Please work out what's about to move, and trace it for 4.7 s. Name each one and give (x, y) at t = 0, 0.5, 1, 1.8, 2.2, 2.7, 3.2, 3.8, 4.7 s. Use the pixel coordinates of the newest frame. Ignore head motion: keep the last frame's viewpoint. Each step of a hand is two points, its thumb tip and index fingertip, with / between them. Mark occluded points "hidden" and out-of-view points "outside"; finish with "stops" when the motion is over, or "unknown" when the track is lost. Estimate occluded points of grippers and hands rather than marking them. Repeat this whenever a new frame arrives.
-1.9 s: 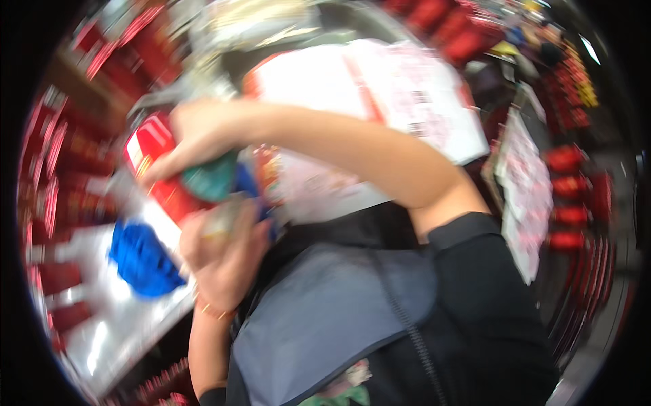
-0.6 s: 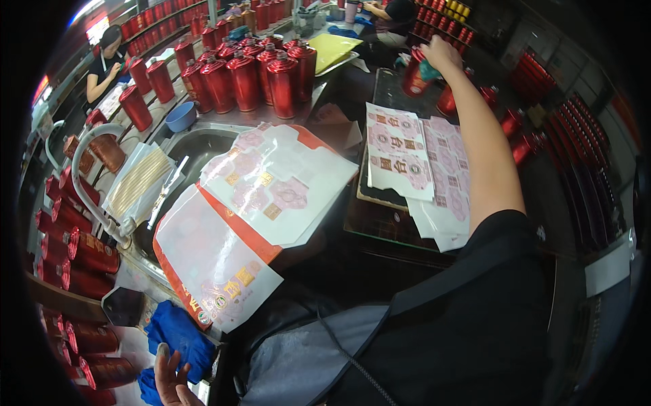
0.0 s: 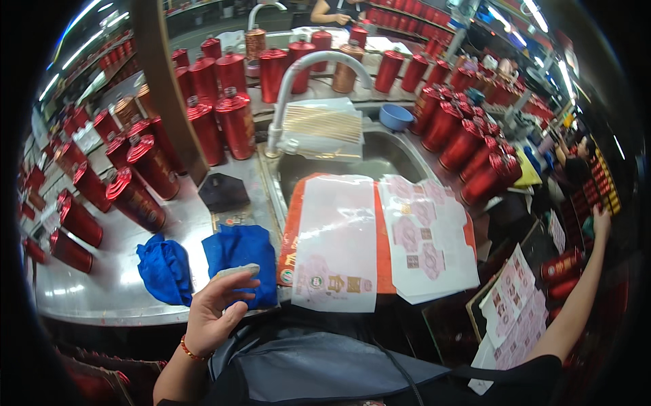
red bottle: (388, 71) (388, 71) (337, 70) (425, 131) (258, 260) (229, 245) (225, 232) (229, 230) (233, 238)
green squeegee: (502, 139) (359, 44) (367, 59) (456, 98) (311, 228) (258, 248) (415, 354) (529, 315) (523, 244)
pink printed decal sheet: (508, 293) (508, 293) (508, 293) (508, 293) (508, 293) (508, 293) (508, 293) (517, 292) (470, 179)
left hand: (243, 301)/(247, 272) (195, 284)/(202, 274) (188, 275)/(192, 263) (259, 258)/(256, 179) (238, 241)/(236, 212) (214, 222)/(212, 206) (202, 202)/(211, 192) (205, 204)/(210, 194) (215, 218)/(214, 200)
right hand: (598, 198)/(602, 203) (328, 33)/(336, 26) (339, 54)/(338, 43) (408, 29)/(386, 19) (257, 199)/(253, 185) (220, 217)/(227, 193) (418, 312)/(430, 305) (516, 302)/(528, 316) (507, 200)/(507, 188)

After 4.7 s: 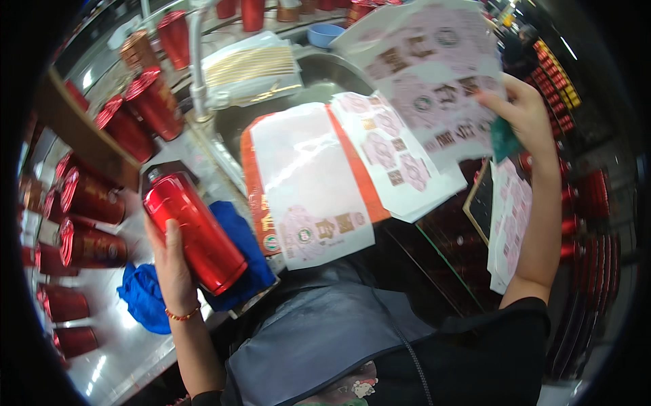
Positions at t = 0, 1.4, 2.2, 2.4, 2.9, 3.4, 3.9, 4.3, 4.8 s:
green squeegee: (505, 139) (361, 96) (405, 236) (399, 243) (403, 240) (389, 249) (362, 78) (351, 85) (325, 107)
pink printed decal sheet: (432, 81) (265, 111) (255, 110) stops
translucent decal with gold characters: (321, 229) (321, 229) (322, 229) (324, 229) (324, 231) (306, 235) (303, 93) (305, 97) (220, 135)
left hand: (164, 220)/(155, 200) (172, 230)/(162, 206) (171, 224)/(162, 202) (172, 220)/(162, 200) (175, 218)/(162, 199) (175, 218)/(162, 196) (192, 233)/(161, 212) (191, 240)/(161, 218) (198, 227)/(164, 203)
right hand: (478, 97)/(473, 86) (316, 102)/(314, 93) (365, 213)/(378, 214) (364, 214)/(376, 205) (371, 209)/(372, 210) (365, 207)/(368, 199) (329, 64)/(329, 64) (335, 77)/(336, 74) (274, 75)/(267, 76)

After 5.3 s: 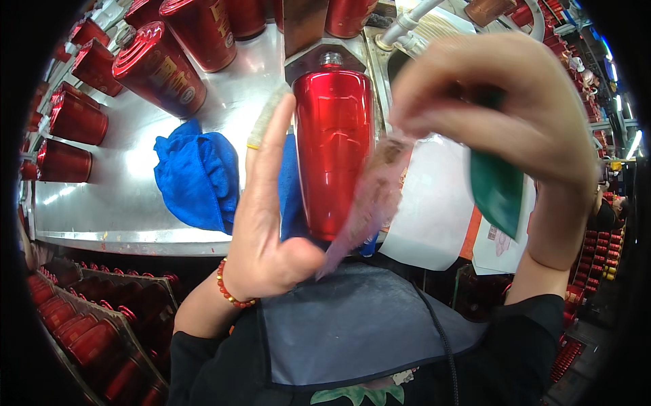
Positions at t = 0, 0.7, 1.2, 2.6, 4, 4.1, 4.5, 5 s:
green squeegee: (496, 186) (424, 135) (410, 135) (410, 211) (408, 244) (409, 242) (409, 244) (409, 238)
translucent decal with gold characters: (370, 198) (349, 143) (346, 143) (343, 144) (342, 140) stops
left hand: (340, 261)/(283, 93) (351, 201)/(297, 117) (349, 200)/(293, 118) (338, 88)/(321, 72) (313, 168)/(299, 130) (312, 166)/(301, 130) (316, 167)/(306, 124) (323, 173)/(305, 125)
right hand: (416, 125)/(404, 116) (348, 87)/(344, 79) (343, 80)/(336, 64) (368, 149)/(364, 113) (365, 189)/(365, 136) (368, 186)/(366, 137) (367, 194)/(363, 143) (368, 186)/(362, 140)

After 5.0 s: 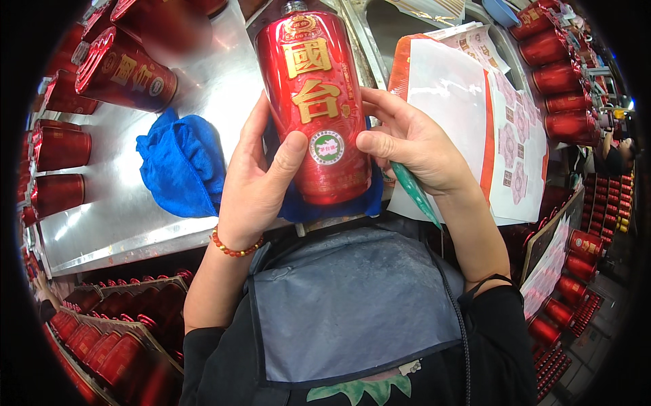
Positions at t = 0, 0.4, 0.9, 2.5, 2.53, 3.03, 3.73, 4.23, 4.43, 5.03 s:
red bottle: (313, 105) (317, 106) (313, 104) (309, 107) (310, 107) (314, 104) (321, 103) stops
green squeegee: (414, 191) (413, 199) (407, 199) (377, 104) (373, 110) (395, 112) (349, 242) (347, 222) (343, 223) (373, 208)
left hand: (304, 133)/(279, 89) (262, 66)/(247, 48) (286, 32)/(278, 27) (323, 150)/(262, 80) (323, 150)/(262, 80) (329, 158)/(263, 80) (348, 176)/(269, 73) (340, 168)/(281, 80) (337, 170)/(280, 86) (340, 185)/(270, 90)
right hand: (355, 138)/(344, 93) (349, 144)/(351, 89) (348, 148)/(346, 91) (379, 112)/(369, 65) (382, 107)/(372, 67) (394, 125)/(387, 97) (390, 219)/(360, 210) (377, 214)/(336, 197) (385, 210)/(338, 196) (386, 208)/(360, 201)

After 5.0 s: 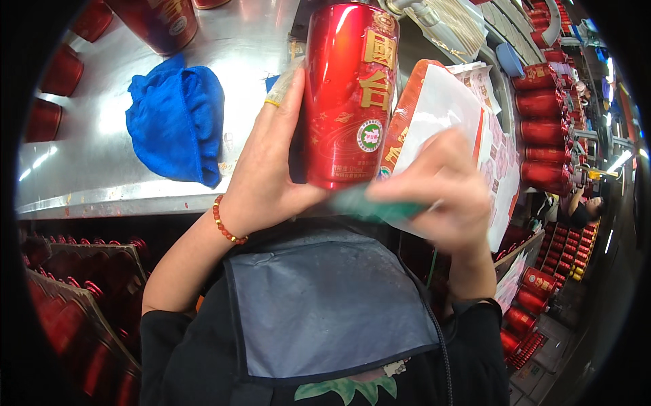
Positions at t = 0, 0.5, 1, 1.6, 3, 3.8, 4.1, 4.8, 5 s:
green squeegee: (374, 205) (436, 29) (414, 20) (404, 19) (339, 245) (367, 162) (333, 215) (402, 18) (347, 102)
left hand: (336, 178)/(302, 66) (334, 184)/(301, 68) (328, 190)/(298, 75) (325, 190)/(297, 80) (321, 182)/(294, 82) (334, 170)/(317, 66) (337, 171)/(314, 72) (304, 196)/(275, 83) (218, 136)/(198, 74)
right hand: (383, 208)/(368, 194) (413, 52)/(416, 33) (410, 32)/(409, 10) (407, 26)/(405, 7) (364, 225)/(364, 210) (384, 193)/(381, 163) (367, 198)/(359, 179) (394, 40)/(393, 17) (382, 112)/(380, 90)

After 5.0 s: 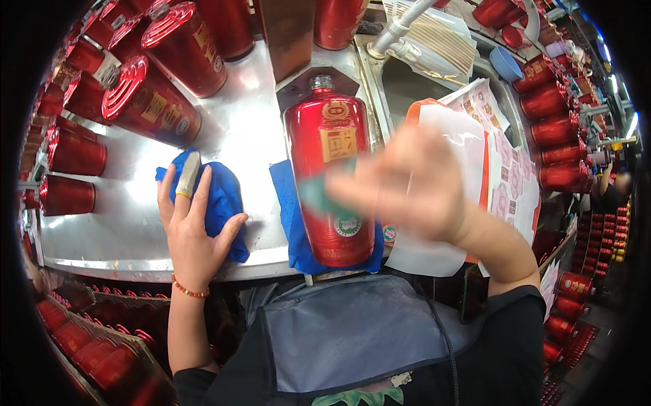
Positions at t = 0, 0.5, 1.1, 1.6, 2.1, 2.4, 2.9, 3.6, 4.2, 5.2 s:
green squeegee: (328, 193) (452, 109) (488, 155) (438, 132) (363, 96) (377, 103) (414, 120) (409, 193) (344, 295) (333, 308)
crumpled blue cloth: (209, 203) (328, 166) (331, 185) (271, 220) (201, 202) stops
left hand: (240, 215)/(210, 168) (329, 174)/(328, 130) (367, 252)/(389, 215) (272, 228)/(278, 189) (358, 264)/(296, 163) (348, 243)/(283, 157) (356, 246)/(277, 156) (347, 238)/(282, 156) (340, 232)/(289, 156) (338, 239)/(289, 169)
right hand: (362, 191)/(352, 178) (449, 112)/(450, 101) (483, 157)/(487, 146) (435, 138)/(435, 109) (367, 106)/(363, 82) (376, 129)/(378, 103) (401, 141)/(397, 125) (397, 210)/(400, 194) (371, 287)/(350, 276) (359, 288)/(344, 275)

